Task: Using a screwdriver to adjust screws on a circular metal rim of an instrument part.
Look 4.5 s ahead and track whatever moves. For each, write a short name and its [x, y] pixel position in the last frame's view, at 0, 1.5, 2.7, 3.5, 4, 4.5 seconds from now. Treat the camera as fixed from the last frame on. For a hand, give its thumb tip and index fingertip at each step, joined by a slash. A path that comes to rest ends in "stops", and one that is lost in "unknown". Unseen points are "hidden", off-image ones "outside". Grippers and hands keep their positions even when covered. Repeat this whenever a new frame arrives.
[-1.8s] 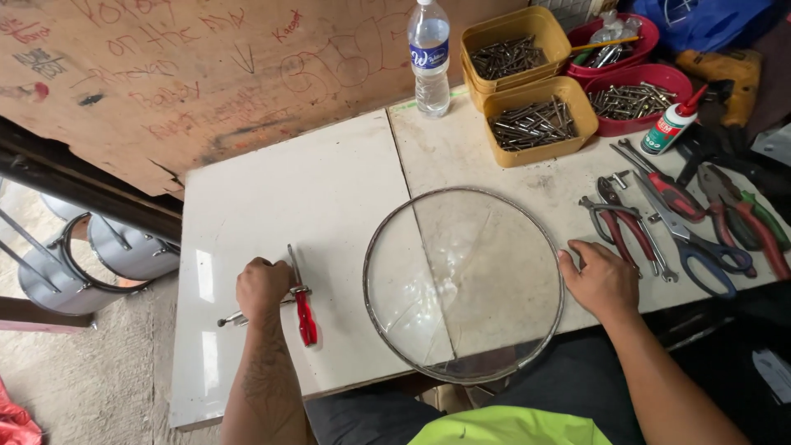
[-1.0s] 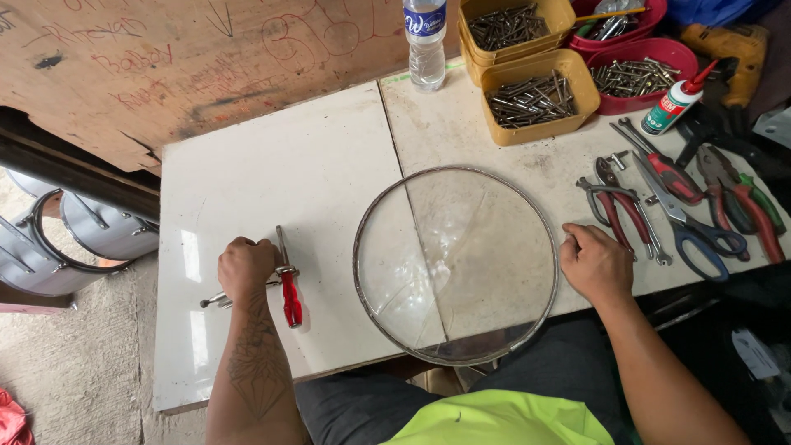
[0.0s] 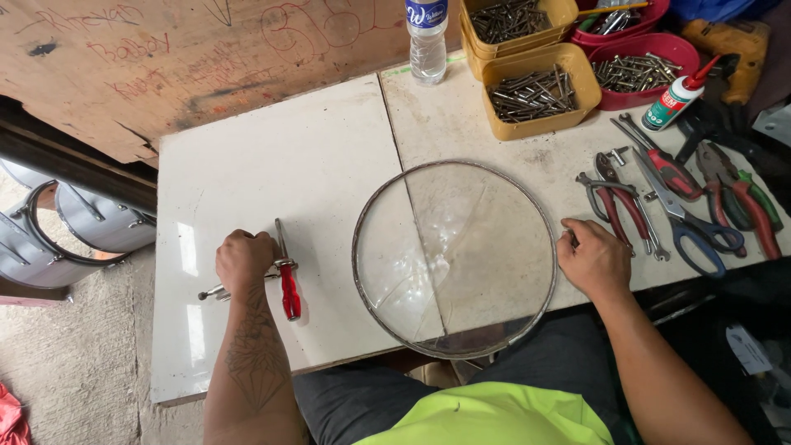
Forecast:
red-handled screwdriver clamped in locking pliers: [285, 268] [264, 256] [396, 205] stops
left hand: [261, 244]/[257, 245] [280, 244]/[265, 233] [398, 194]/[398, 187] stops
right hand: [564, 234]/[564, 222] [441, 218]/[436, 198] [387, 208]/[379, 201] [387, 215]/[381, 196] [372, 224]/[381, 199] [369, 232]/[380, 199]

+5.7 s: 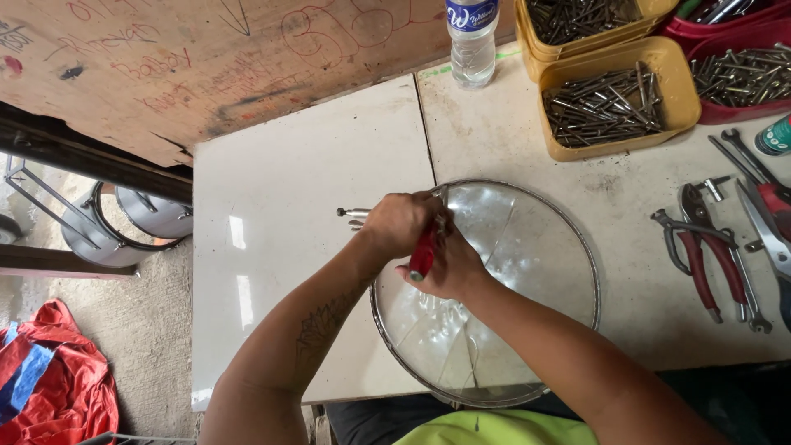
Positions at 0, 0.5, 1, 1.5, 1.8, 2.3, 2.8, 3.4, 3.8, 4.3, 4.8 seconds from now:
red-handled screwdriver clamped in locking pliers: [431, 234] [433, 234] [429, 220] [435, 230] [433, 226] [432, 219] [435, 221] [437, 229] [438, 227] [439, 218] [441, 221]
left hand: [433, 223]/[432, 218] [437, 224]/[433, 217] [437, 217]/[434, 212] [442, 224]/[438, 215] [439, 223]/[436, 214] [440, 215]/[435, 211] [443, 216]/[438, 210] [445, 223]/[440, 214] [445, 220]/[439, 212] stops
right hand: [400, 270]/[411, 231] [397, 271]/[411, 229] [401, 269]/[417, 236] [400, 271]/[418, 236] [400, 269]/[419, 236] [399, 269]/[422, 237] [397, 270]/[422, 235] [399, 270]/[418, 248] stops

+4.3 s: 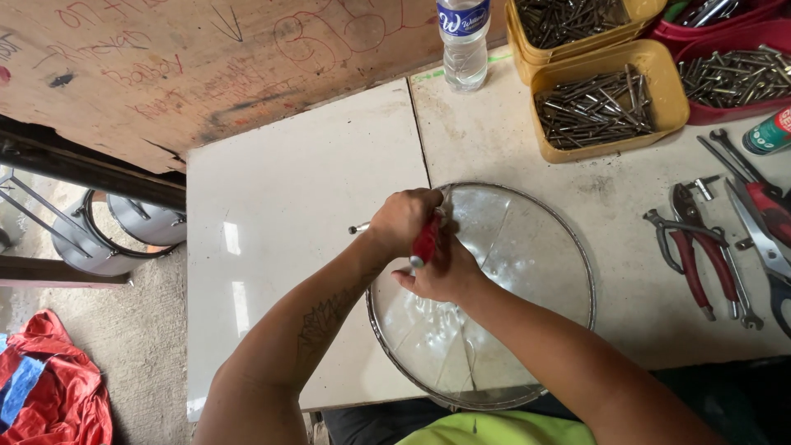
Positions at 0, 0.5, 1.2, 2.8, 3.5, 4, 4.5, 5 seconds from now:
red-handled screwdriver clamped in locking pliers: [433, 224] [435, 227] [429, 221] [408, 239] [330, 300] stops
left hand: [440, 222]/[436, 216] [442, 224]/[436, 217] [446, 222]/[439, 215] [416, 227]/[415, 211] [318, 304]/[317, 281] [314, 271]/[313, 265] stops
right hand: [397, 279]/[414, 253] [400, 278]/[416, 253] [401, 276]/[415, 251] [397, 266]/[404, 238] [517, 277]/[523, 257] stops

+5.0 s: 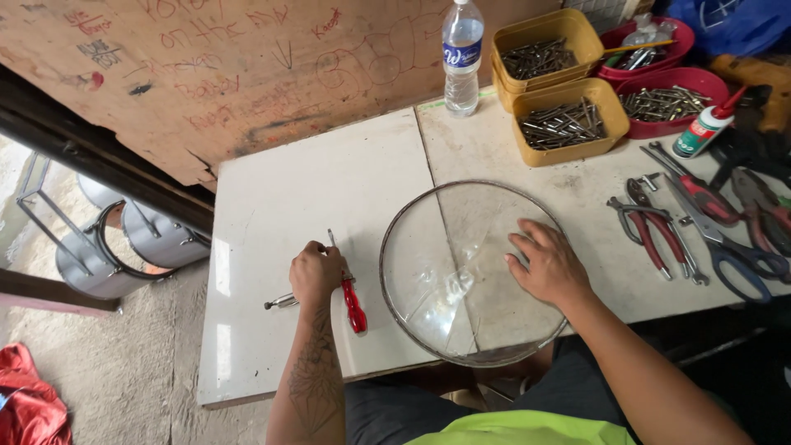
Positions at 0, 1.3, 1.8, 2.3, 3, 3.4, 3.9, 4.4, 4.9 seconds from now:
red-handled screwdriver clamped in locking pliers: [346, 283] [346, 285] [329, 264] [408, 213] [430, 214] [432, 208] [433, 209] [431, 212] [432, 217]
left hand: [330, 253]/[326, 255] [331, 289]/[326, 261] [331, 267]/[329, 258] [412, 210]/[408, 205] [431, 207]/[430, 207] [430, 203]/[432, 204] [432, 201]/[434, 201] [432, 206]/[432, 204] [433, 213]/[433, 205]
right hand: [509, 257]/[512, 236] [510, 257]/[508, 235] [496, 247]/[495, 226] [441, 245]/[438, 220] [439, 244]/[438, 218] [438, 244]/[439, 221] [437, 245]/[437, 225] [436, 246]/[437, 225] [468, 234]/[490, 198]

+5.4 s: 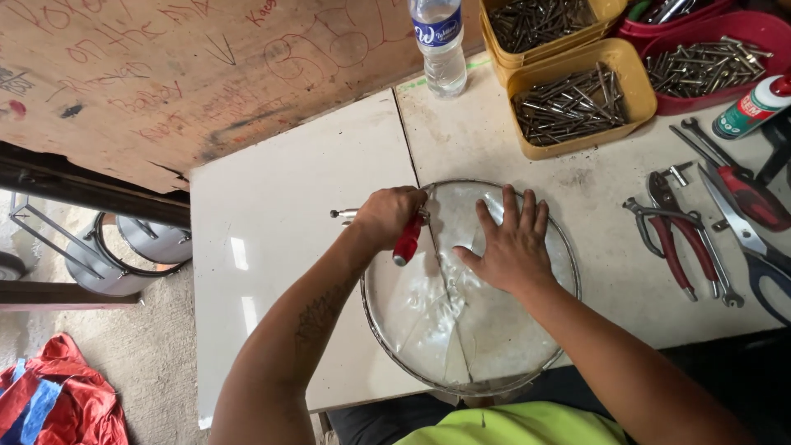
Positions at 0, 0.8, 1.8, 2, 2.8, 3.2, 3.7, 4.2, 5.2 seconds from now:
red-handled screwdriver clamped in locking pliers: [414, 226] [417, 229] [424, 228] [416, 217] [421, 232] [408, 234] [393, 239] [399, 244] [403, 226]
left hand: [414, 225]/[414, 214] [417, 225]/[418, 217] [422, 228]/[420, 219] [424, 222]/[422, 212] [425, 230]/[420, 219] [413, 231]/[407, 221] [401, 233]/[396, 226] [404, 237]/[403, 229] [406, 222]/[408, 212]

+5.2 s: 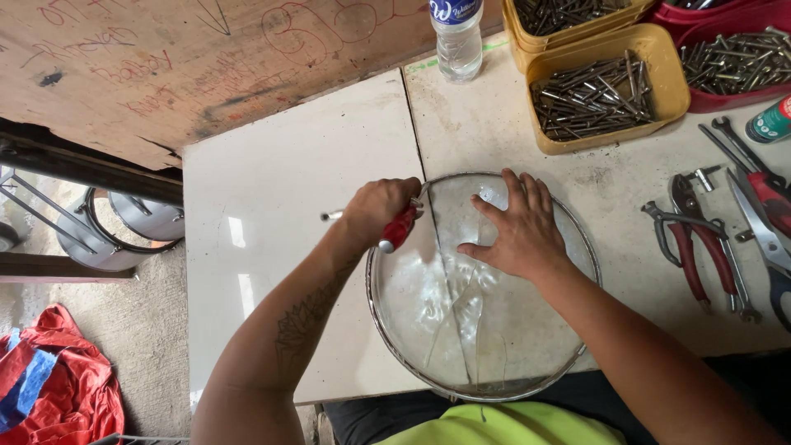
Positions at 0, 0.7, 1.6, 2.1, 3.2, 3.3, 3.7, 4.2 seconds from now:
red-handled screwdriver clamped in locking pliers: [405, 219] [394, 234] [396, 227] [403, 224] [408, 221] [415, 233] stops
right hand: [463, 251]/[475, 200] [461, 248]/[476, 199] [461, 248]/[475, 199] [461, 251]/[474, 201] [461, 251]/[475, 201] [462, 251]/[475, 201] [462, 251]/[475, 202] [460, 251]/[465, 220]

